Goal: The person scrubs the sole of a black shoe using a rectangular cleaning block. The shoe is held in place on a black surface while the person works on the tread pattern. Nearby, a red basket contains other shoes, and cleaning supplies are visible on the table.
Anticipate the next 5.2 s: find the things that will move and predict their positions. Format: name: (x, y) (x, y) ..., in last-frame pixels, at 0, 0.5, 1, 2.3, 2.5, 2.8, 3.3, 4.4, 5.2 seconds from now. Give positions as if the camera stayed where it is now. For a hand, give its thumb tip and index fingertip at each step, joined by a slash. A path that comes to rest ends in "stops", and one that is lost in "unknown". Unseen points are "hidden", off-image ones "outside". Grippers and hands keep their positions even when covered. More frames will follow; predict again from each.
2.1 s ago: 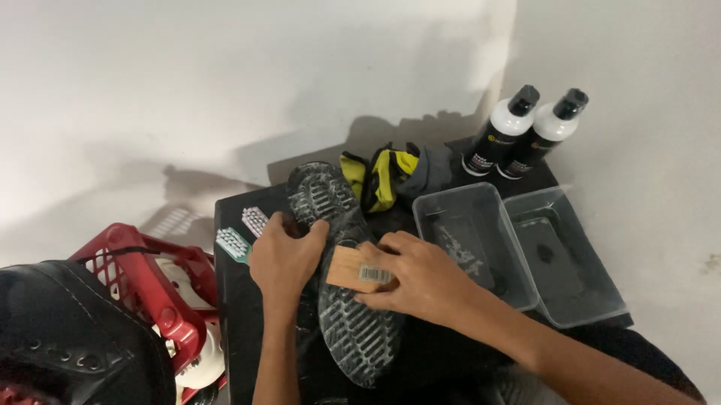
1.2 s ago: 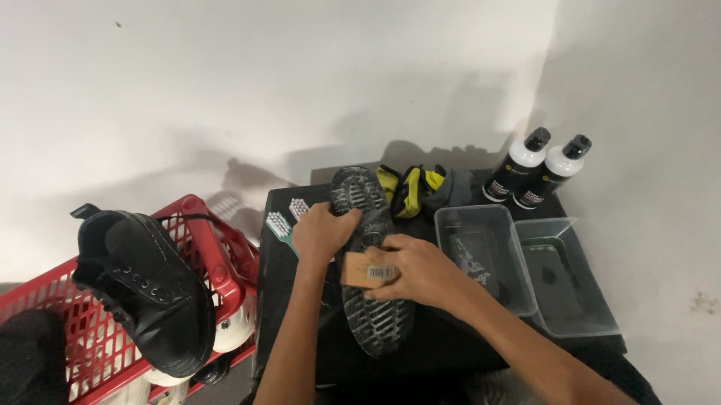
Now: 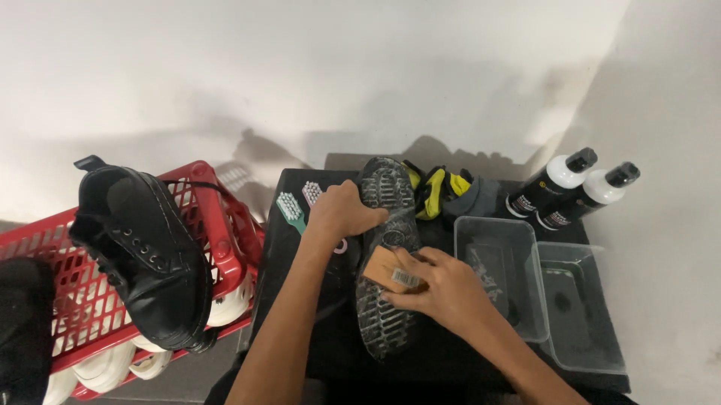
wooden cleaning brush: (394, 271) (393, 262) (391, 270) (391, 173) (372, 167) (377, 171) (370, 162) (392, 195) (387, 286)
left hand: (384, 213)/(353, 207) (384, 222)/(340, 179) (388, 221)/(356, 181) (360, 217)/(355, 213) (360, 218)/(350, 208) (361, 218)/(353, 213) (360, 217)/(353, 225) (358, 216)/(353, 227) (367, 216)/(336, 207)
right hand: (392, 297)/(394, 248) (384, 287)/(393, 243) (389, 307)/(394, 247) (377, 186)/(398, 162) (363, 180)/(374, 164) (374, 187)/(374, 172) (362, 196)/(359, 176) (390, 220)/(395, 210) (398, 318)/(386, 272)

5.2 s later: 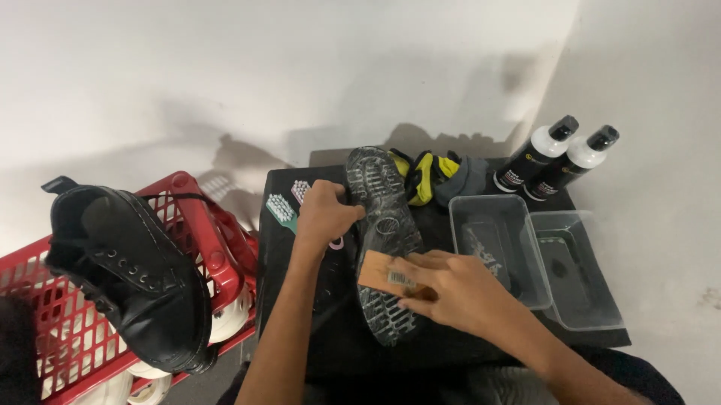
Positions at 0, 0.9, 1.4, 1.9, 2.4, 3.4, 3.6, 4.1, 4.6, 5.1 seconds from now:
wooden cleaning brush: (392, 276) (415, 255) (420, 250) (408, 248) (403, 243) (576, 253) (571, 244) (564, 245) (557, 245) (524, 238)
left hand: (362, 209)/(330, 203) (371, 204)/(340, 167) stops
right hand: (407, 306)/(390, 262) (424, 281)/(421, 235) (425, 277)/(429, 241) (419, 272)/(414, 228) (413, 270)/(408, 227) (570, 263)/(600, 276) (557, 254)/(595, 268) (546, 254)/(582, 268) (545, 258)/(580, 269) (530, 266)/(537, 234)

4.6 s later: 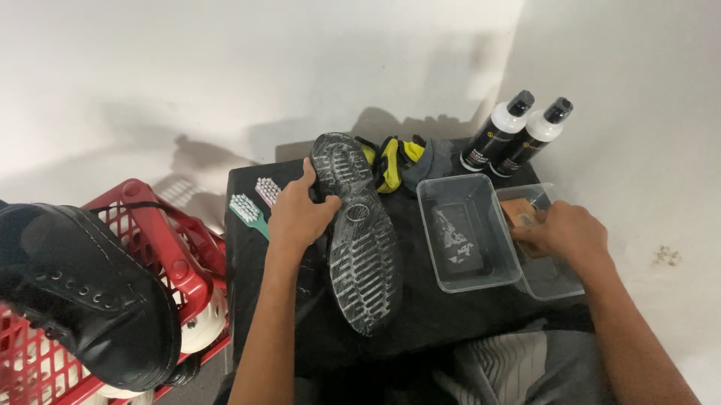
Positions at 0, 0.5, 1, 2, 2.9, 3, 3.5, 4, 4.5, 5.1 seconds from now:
wooden cleaning brush: (523, 219) (489, 216) (394, 314) (355, 317) (371, 231) (366, 260) (359, 271) (354, 281) (361, 280) (372, 251)
left hand: (335, 197)/(303, 157) (331, 198)/(302, 157) (324, 197)/(300, 162) (322, 197)/(302, 160) (324, 194)/(299, 157) (324, 193)/(302, 156) (319, 193)/(300, 160) (325, 191)/(281, 150) (346, 190)/(303, 133) (343, 207)/(301, 155)
right hand: (513, 232)/(546, 241) (496, 243)/(502, 210) (405, 344)/(396, 299) (368, 342)/(360, 304) (371, 256)/(382, 229) (366, 291)/(369, 258) (365, 305)/(370, 274) (360, 311)/(362, 266) (362, 307)/(369, 268) (375, 281)/(378, 244)

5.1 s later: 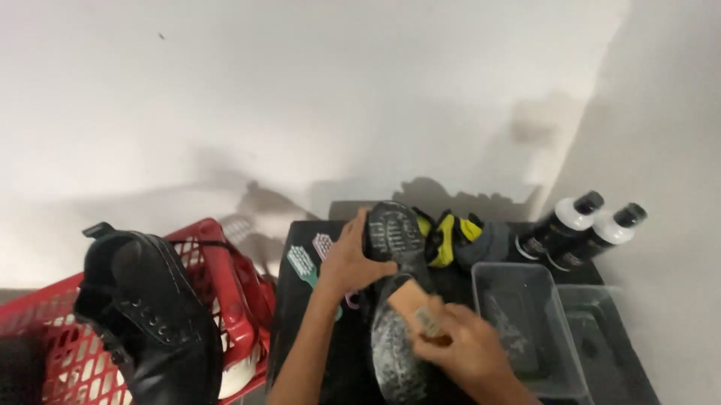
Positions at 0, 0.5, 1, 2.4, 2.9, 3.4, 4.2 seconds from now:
wooden cleaning brush: (418, 311) (403, 342) (409, 310) (414, 295) (414, 294) (420, 265) (418, 276)
black shoe with soapy treaded sole: (400, 299) (401, 282) stops
left hand: (398, 264)/(362, 207) (398, 247)/(360, 196) (399, 252)/(357, 204) (384, 248)/(366, 230) stops
right hand: (419, 342)/(424, 303) (406, 370)/(412, 327) (407, 340)/(414, 299) (416, 324)/(411, 271) (413, 325)/(412, 271) (413, 289)/(425, 245) (416, 300)/(420, 257)

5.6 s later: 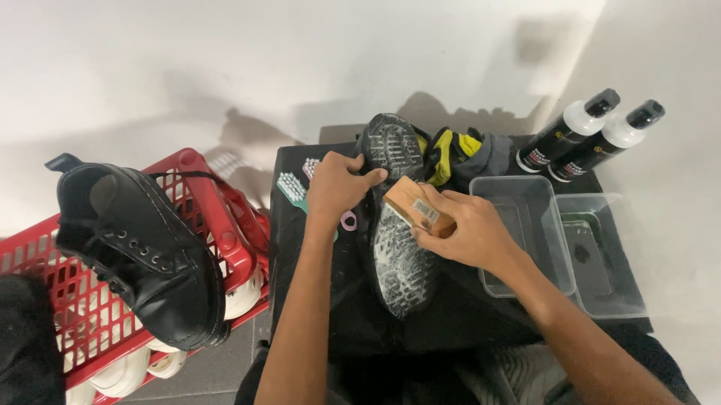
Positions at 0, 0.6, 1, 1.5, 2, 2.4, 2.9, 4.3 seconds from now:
wooden cleaning brush: (419, 207) (414, 223) (416, 223) (418, 225) (417, 193) (397, 126) (410, 126) (405, 244)
left hand: (379, 176)/(361, 162) (378, 178)/(360, 163) (377, 179)/(359, 164) (385, 182)/(358, 155) (378, 185)/(358, 179) (382, 187)/(365, 182) (392, 206)/(367, 193) (383, 207)/(349, 217)
right hand: (416, 235)/(420, 191) (412, 251)/(412, 206) (417, 250)/(414, 201) (414, 253)/(418, 209) (410, 215)/(426, 184) (389, 147)/(410, 120) (398, 145)/(416, 125) (407, 274)/(414, 226)

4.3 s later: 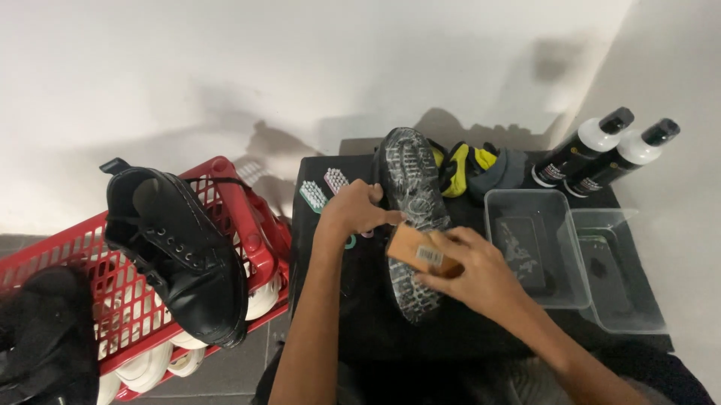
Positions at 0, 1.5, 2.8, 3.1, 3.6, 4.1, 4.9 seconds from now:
wooden cleaning brush: (422, 252) (433, 250) (431, 278) (415, 313) (419, 295) (422, 279) (421, 270)
left hand: (402, 215)/(369, 224) (401, 218)/(379, 220) (409, 213)/(385, 205) (410, 213)/(380, 204) (414, 198)/(371, 192) stops
right hand: (423, 280)/(431, 235) (424, 279)/(451, 246) (423, 299)/(466, 295) (406, 338)/(448, 326) (411, 320)/(447, 304) (415, 302)/(443, 285) (413, 292)/(443, 281)

